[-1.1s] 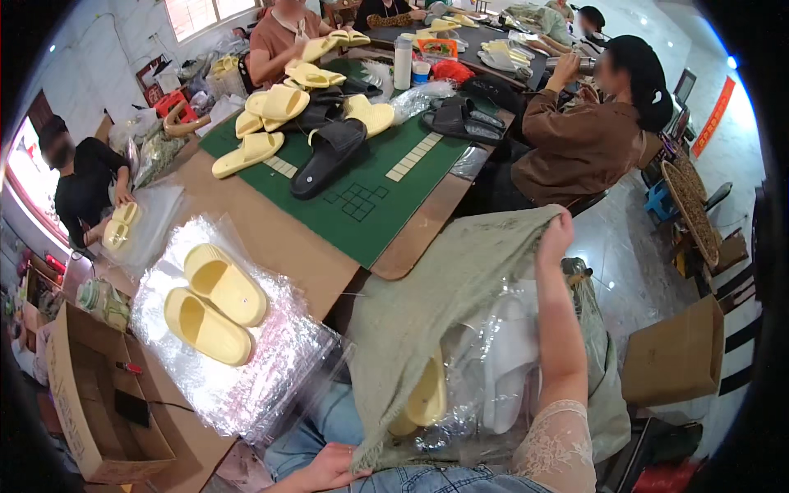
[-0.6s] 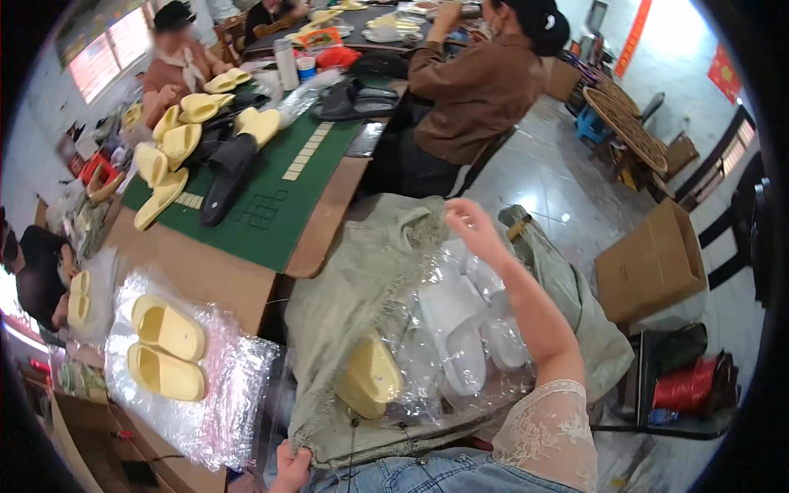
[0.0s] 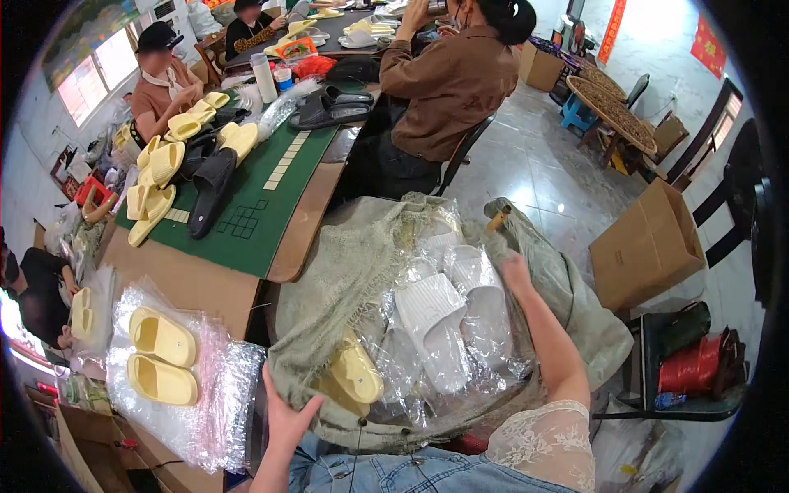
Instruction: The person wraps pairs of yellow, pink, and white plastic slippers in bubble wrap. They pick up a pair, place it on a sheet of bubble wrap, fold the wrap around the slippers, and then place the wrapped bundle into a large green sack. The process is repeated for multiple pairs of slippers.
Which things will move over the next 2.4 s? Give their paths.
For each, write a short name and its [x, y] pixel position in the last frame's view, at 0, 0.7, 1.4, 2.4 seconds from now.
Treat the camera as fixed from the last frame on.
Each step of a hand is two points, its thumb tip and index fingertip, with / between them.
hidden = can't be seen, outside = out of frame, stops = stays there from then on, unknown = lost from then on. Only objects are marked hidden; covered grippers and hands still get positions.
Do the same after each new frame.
large green sack of wrapped slippers: [407, 323] [410, 324] [384, 329] [412, 323]
left hand: [315, 396]/[268, 361] [250, 394]/[240, 374] [265, 377]/[259, 363] [317, 380]/[326, 371]
right hand: [498, 259]/[495, 254] [578, 241]/[575, 215] [501, 343]/[530, 315] [546, 371]/[549, 362]

